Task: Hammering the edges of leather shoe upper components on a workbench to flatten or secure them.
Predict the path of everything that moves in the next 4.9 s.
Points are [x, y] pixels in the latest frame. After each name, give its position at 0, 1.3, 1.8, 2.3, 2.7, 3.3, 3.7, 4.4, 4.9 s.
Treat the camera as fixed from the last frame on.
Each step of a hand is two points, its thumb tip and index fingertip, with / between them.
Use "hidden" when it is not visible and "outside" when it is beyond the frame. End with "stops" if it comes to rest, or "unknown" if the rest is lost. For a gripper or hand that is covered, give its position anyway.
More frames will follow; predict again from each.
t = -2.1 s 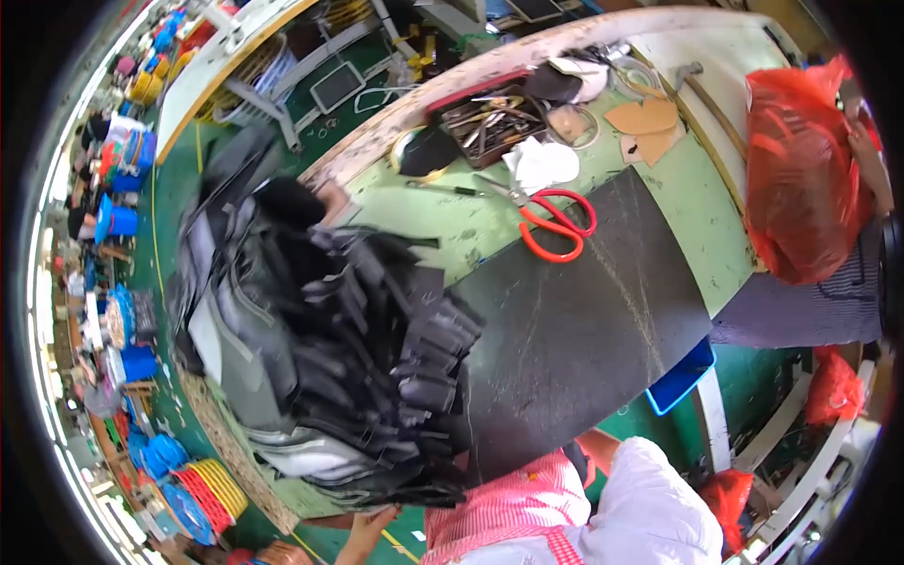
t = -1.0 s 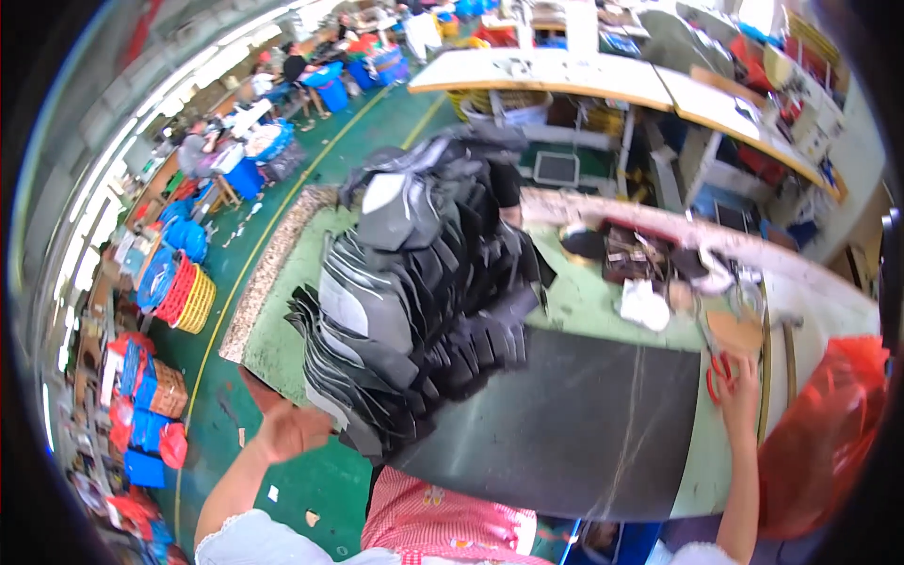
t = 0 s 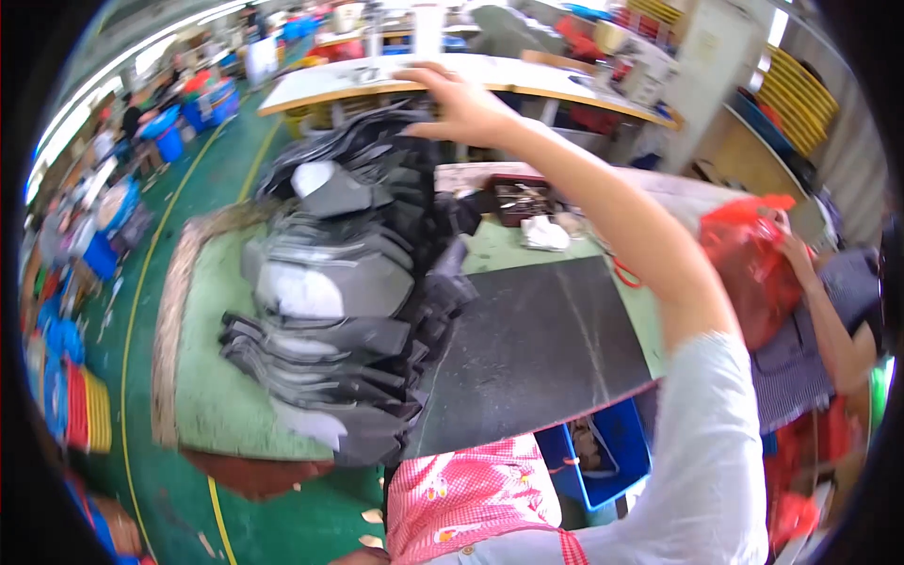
large stack of grey leather shoe pieces: [350, 290] [394, 264] [452, 238] [433, 235] stops
metal hammer with wooden handle: [656, 235] [656, 235] [664, 238] [674, 221] [646, 279] [632, 304] [618, 326] hidden hidden
grey leather shoe piece with white patch: hidden hidden hidden hidden hidden hidden [604, 72] [402, 258] [380, 296]
grey leather shoe piece with white patch: hidden hidden hidden hidden hidden hidden hidden [412, 241] [388, 275]
left hand: [368, 552]/[378, 550] [301, 286]/[268, 258] [343, 216]/[305, 179] [345, 222]/[314, 188] [456, 233]/[479, 197] [464, 246]/[487, 210] [485, 256]/[498, 217] [403, 261]/[408, 233] [423, 307]/[405, 285]
right hand: [411, 129]/[397, 75] [480, 208]/[469, 214] [662, 244]/[665, 246] [672, 243]/[672, 255] [641, 290]/[644, 295] [571, 220]/[558, 241] [617, 137]/[621, 120] [474, 212]/[466, 199] [443, 231]/[443, 228]

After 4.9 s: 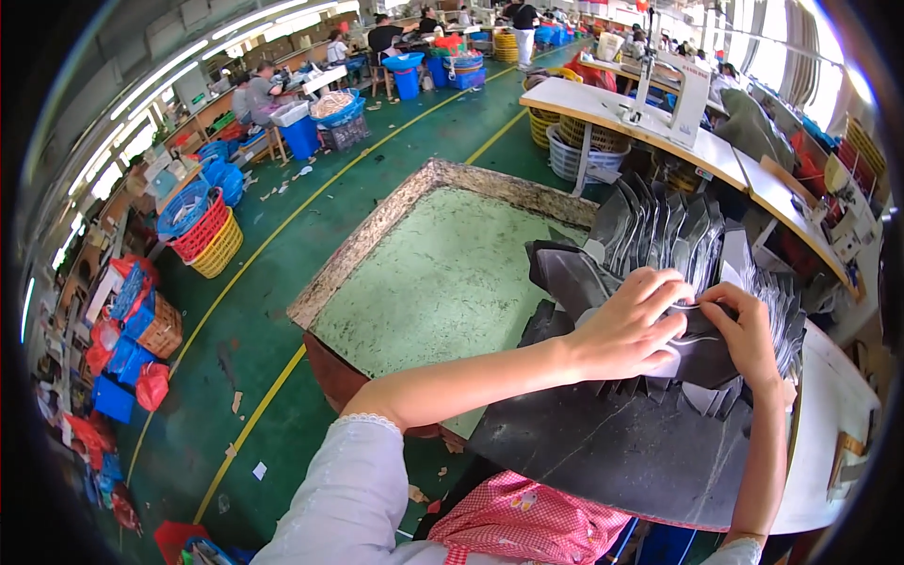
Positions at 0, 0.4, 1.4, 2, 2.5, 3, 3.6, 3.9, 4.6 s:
metal hammer with wooden handle: hidden hidden hidden [759, 444] [771, 423] [691, 476] [661, 485] [693, 454] [667, 487]
grey leather shoe piece with white patch: [636, 328] [574, 407] [525, 435] [527, 437] [525, 439] [561, 460] [566, 468] [564, 463] [510, 443]
grey leather shoe piece with white patch: [643, 314] [645, 298] [670, 266] [670, 266] [670, 266] hidden hidden hidden hidden
left hand: [665, 357]/[669, 332] [552, 411]/[549, 386] [583, 439]/[579, 433] [588, 440]/[589, 434] [589, 438]/[592, 433] [611, 463]/[618, 456] [604, 463]/[617, 456] [605, 460]/[614, 454] [574, 426]/[577, 422]
right hand: [709, 305]/[707, 302] [724, 274]/[724, 271] [731, 370]/[725, 358] [754, 452]/[768, 438] [769, 423]/[771, 420] [668, 500]/[669, 486] [640, 505]/[647, 493] [687, 461]/[695, 449] [587, 538]/[580, 511]

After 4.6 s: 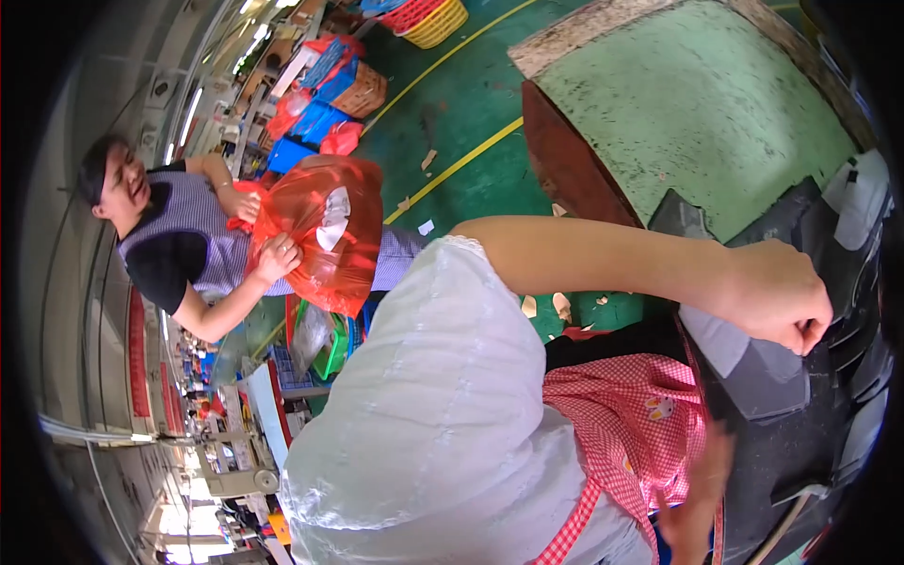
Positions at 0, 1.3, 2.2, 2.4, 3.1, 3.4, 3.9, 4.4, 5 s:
metal hammer with wooden handle: [788, 516] [789, 492] [821, 454] [816, 459] [818, 436] [826, 425] [795, 479] [821, 463] [819, 454]
grey leather shoe piece with white patch: [727, 318] [738, 387] [746, 384] [742, 383] [735, 375] [731, 376] [748, 413] stops
left hand: [795, 354]/[797, 352] [768, 419]/[781, 419] [761, 403]/[776, 407] [757, 400]/[770, 405] [744, 381]/[757, 378] [740, 370]/[753, 369] [764, 412]/[784, 412] [756, 401]/[772, 411] [747, 376]/[762, 385]
right hand: [683, 485]/[705, 452] [742, 497]/[753, 495] [768, 466]/[786, 451] [762, 465]/[780, 451] [754, 453]/[772, 434] [766, 437]/[781, 422] [748, 487]/[759, 477] [764, 470]/[780, 458] [759, 459]/[774, 447]

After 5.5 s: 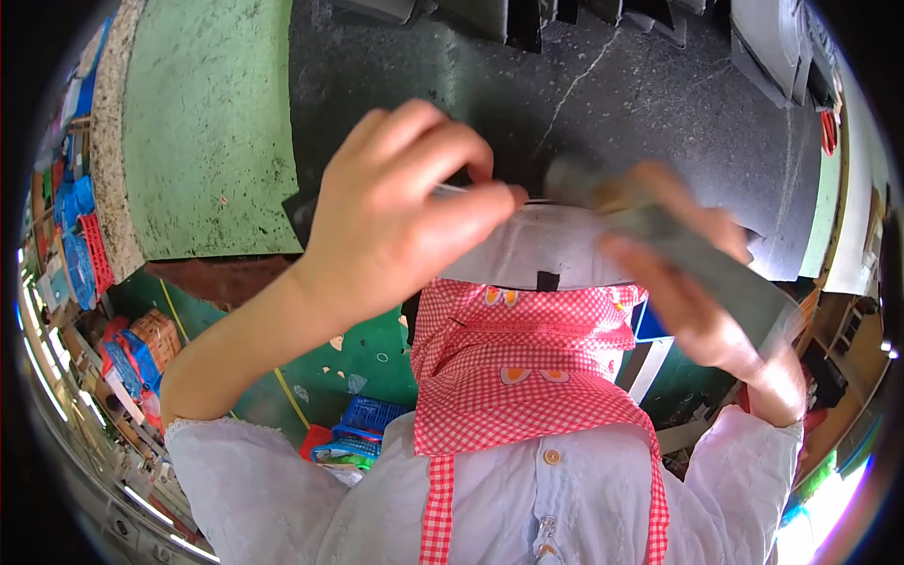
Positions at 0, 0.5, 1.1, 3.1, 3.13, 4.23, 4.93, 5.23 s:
metal hammer with wooden handle: [664, 240] [587, 271] [756, 245] [645, 211] [640, 225] hidden [748, 256] [693, 299]
grey leather shoe piece with white patch: [537, 246] [521, 256] [651, 223] [629, 211] [634, 205] [153, 123] stops
grey leather shoe piece with white patch: hidden hidden hidden hidden hidden hidden [447, 211] [486, 245]
left hand: [476, 208]/[494, 189] [430, 214]/[447, 199] [578, 209]/[597, 185] [493, 217]/[502, 207] [492, 219]/[501, 207] unknown
right hand: [615, 226]/[619, 193] [545, 263]/[544, 217] [707, 256]/[696, 188] [589, 243]/[595, 205] [591, 246]/[599, 209] outside [715, 269]/[729, 230] [666, 310]/[679, 277]

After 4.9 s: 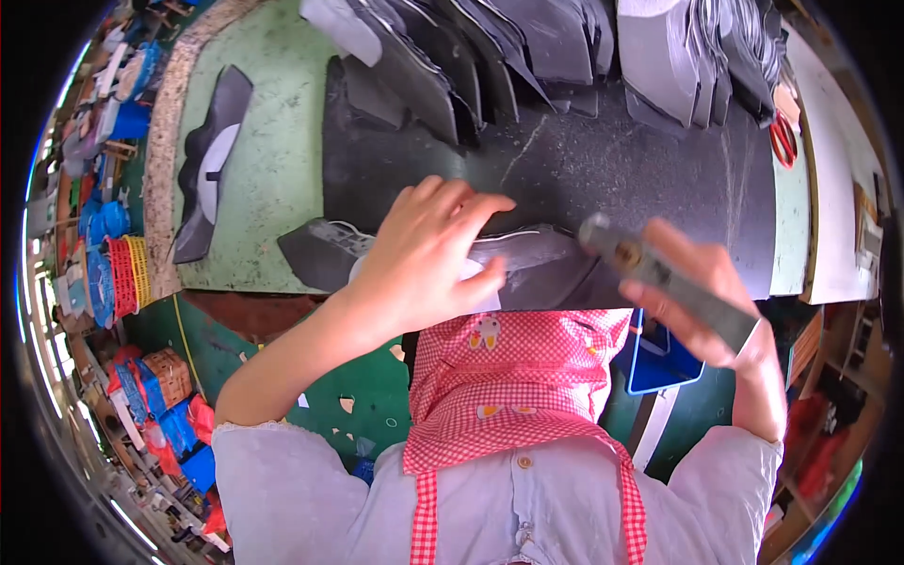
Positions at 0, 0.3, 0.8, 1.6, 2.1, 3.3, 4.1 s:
metal hammer with wooden handle: [661, 280] [637, 331] [642, 315] [621, 276] [594, 309] [631, 246] [581, 252]
grey leather shoe piece with white patch: [431, 268] [458, 293] [464, 299] [448, 305] [438, 314] [495, 290] [487, 300]
left hand: [489, 256]/[510, 210] [551, 272]/[561, 253] [525, 268]/[548, 249] [498, 288]/[512, 276] [459, 298]/[466, 283] [492, 267]/[509, 251] [445, 281]/[465, 266]
right hand: [629, 294]/[643, 262] [611, 342]/[622, 313] [615, 326]/[626, 302] [585, 302]/[589, 272] [562, 318]/[563, 293] [592, 288]/[582, 245] [527, 286]/[537, 247]

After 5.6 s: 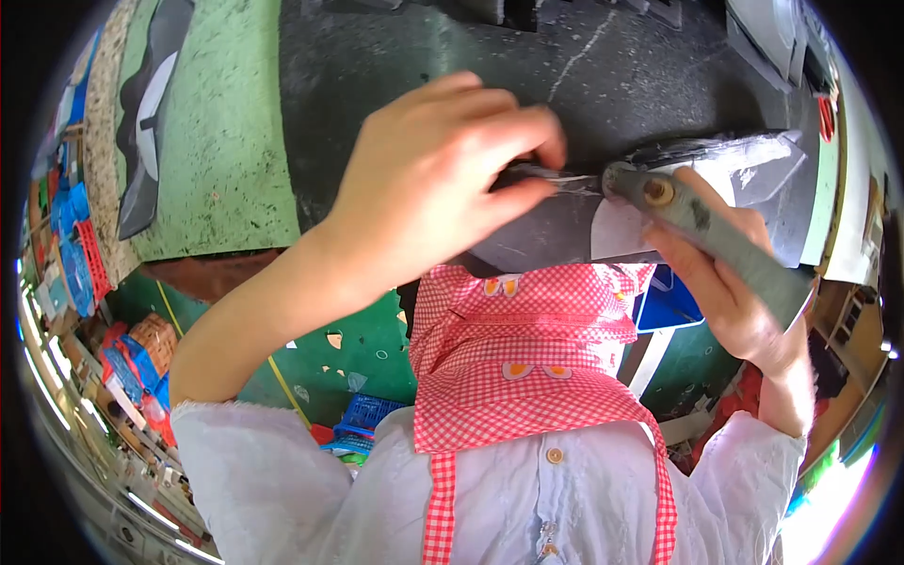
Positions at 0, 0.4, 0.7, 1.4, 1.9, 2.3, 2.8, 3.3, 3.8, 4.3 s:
metal hammer with wooden handle: [699, 226] [689, 181] [626, 241] [612, 212] [615, 166] hidden hidden hidden [696, 266] [752, 216]
grey leather shoe piece with white patch: [629, 209] [612, 214] [612, 214] [601, 219] [620, 207] [492, 160] [129, 148] stops
grey leather shoe piece with white patch: hidden hidden hidden hidden hidden hidden outside [267, 227] [477, 219] [496, 241]
left hand: [527, 184]/[536, 165] [478, 187]/[508, 163] [464, 180]/[480, 156] [466, 206]/[470, 193] [512, 253]/[517, 242] [294, 155]/[302, 75] outside [218, 199]/[226, 165] [574, 170]/[604, 146] [600, 214]/[620, 194]
right hand: [662, 238]/[644, 186] [621, 225]/[609, 167] [590, 237]/[578, 197] [568, 224]/[564, 178] [577, 207]/[572, 166] [819, 60]/[795, 35] unknown

